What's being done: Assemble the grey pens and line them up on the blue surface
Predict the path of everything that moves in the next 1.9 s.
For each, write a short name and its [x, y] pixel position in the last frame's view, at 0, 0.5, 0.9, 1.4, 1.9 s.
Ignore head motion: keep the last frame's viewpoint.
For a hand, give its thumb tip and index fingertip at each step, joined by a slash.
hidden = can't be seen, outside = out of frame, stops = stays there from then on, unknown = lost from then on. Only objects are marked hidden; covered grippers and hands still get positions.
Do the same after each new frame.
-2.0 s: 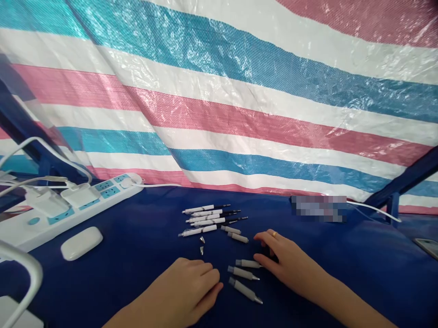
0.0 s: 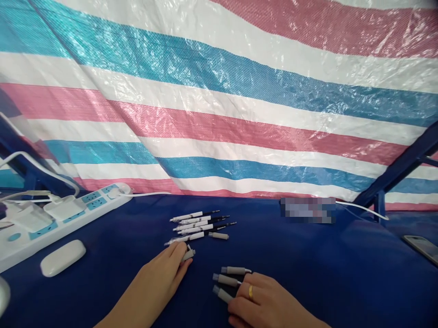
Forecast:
grey pen grip section: [188, 256] [188, 258] [191, 264] [198, 278] [195, 265]
grey pen grip with metal tip: [223, 295] [220, 303] [220, 308] [219, 319] [226, 293]
left hand: [187, 254]/[185, 260] [183, 260]/[182, 269] [186, 265]/[187, 272] [201, 275]/[192, 287] [196, 261]/[198, 256]
right hand: [228, 316]/[234, 314] [226, 317]/[237, 315] [230, 315]/[236, 315] [226, 320]/[233, 315] [238, 299]/[236, 297]

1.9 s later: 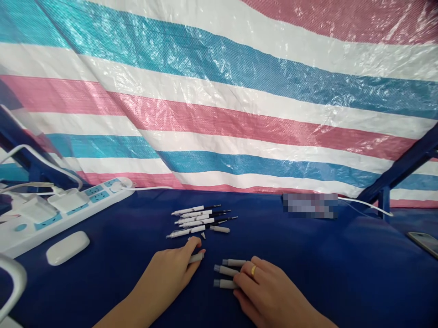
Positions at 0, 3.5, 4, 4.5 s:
grey pen grip section: [196, 258] hidden hidden [222, 310]
grey pen grip with metal tip: [226, 284] [231, 276] stops
small metal pen tip: [203, 235] [227, 307] [227, 304] [227, 308]
right hand: [238, 290]/[236, 289] [224, 308]/[240, 316] [227, 309]/[239, 313] [227, 309]/[240, 321]

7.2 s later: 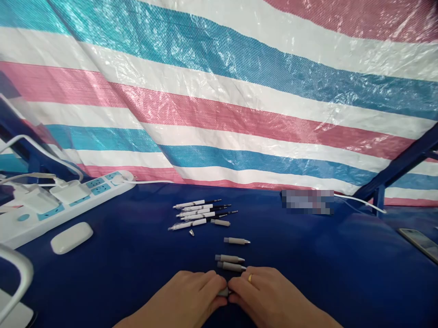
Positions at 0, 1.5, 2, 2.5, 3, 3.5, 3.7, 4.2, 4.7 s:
grey pen grip section: [224, 292] [226, 277] [227, 274] [240, 233] [238, 240] [235, 243] [234, 242] [237, 236] [237, 236]
small metal pen tip: [192, 232] [192, 232] [192, 232] [191, 235] [190, 238] [190, 241] [192, 249] [237, 258] [248, 237]
right hand: [230, 297]/[238, 301] [236, 283]/[242, 293] [238, 276]/[242, 288] [253, 234]/[248, 237] [248, 247]/[240, 240] [250, 243]/[242, 234] [249, 245]/[240, 238] [243, 268]/[234, 259] [252, 235]/[248, 236]

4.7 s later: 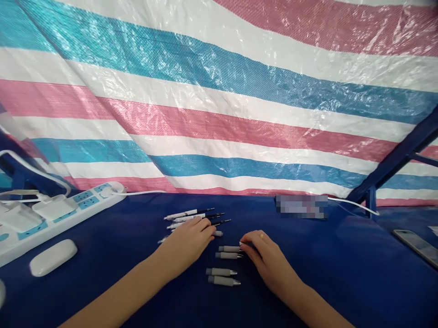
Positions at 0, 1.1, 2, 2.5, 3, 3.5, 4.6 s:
grey pen grip section: [216, 233] [207, 262] [224, 327] [225, 315] [226, 313] [225, 308] [222, 303]
grey pen grip with metal tip: [221, 272] [221, 272] [221, 272] [221, 279] [222, 276] [223, 283] [224, 277]
grey pen grip with metal tip: [224, 281] [224, 281] [226, 305] [225, 292] stops
small metal pen tip: [240, 249] [229, 262] [232, 262] stops
left hand: [214, 236]/[219, 235] [198, 266]/[209, 262] [218, 327]/[226, 326] [216, 317]/[228, 320] [215, 318]/[228, 315] [217, 315]/[227, 313] [211, 305]/[222, 301]
right hand: [244, 246]/[240, 248] [235, 264]/[228, 265] [236, 263]/[228, 260] [238, 261]/[231, 262] [237, 261]/[230, 265] [237, 263]/[229, 262] [238, 260]/[232, 260]

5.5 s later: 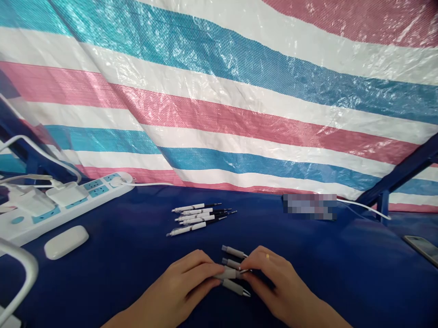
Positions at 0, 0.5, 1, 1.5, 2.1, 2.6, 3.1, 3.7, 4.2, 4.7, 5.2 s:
grey pen grip section: [227, 272] [227, 275] [228, 274] [229, 274] [229, 273] [230, 281] [245, 233] [235, 250] [235, 251] [238, 254] [238, 254]
white pen barrel with refill: [192, 228] [192, 228] [192, 228] [192, 228] [192, 228] [192, 228] [192, 228] [195, 228] [198, 232] [201, 233] [207, 240]
left hand: [214, 278]/[228, 273] [216, 279]/[227, 276] [216, 276]/[227, 274] [216, 281]/[227, 276] [221, 278]/[226, 274] [218, 283]/[228, 275] [192, 237]/[196, 230] [187, 234]/[191, 231] [190, 236]/[196, 234] [194, 240]/[202, 234] [198, 247]/[206, 240]
right hand: [248, 277]/[240, 275] [244, 278]/[236, 278] [242, 280]/[234, 278] [244, 280]/[239, 283] [247, 279]/[237, 278] [244, 284]/[251, 300] [259, 238]/[254, 244] [248, 256]/[238, 251] [247, 257]/[238, 250] [271, 277]/[264, 267] [262, 257]/[253, 254]

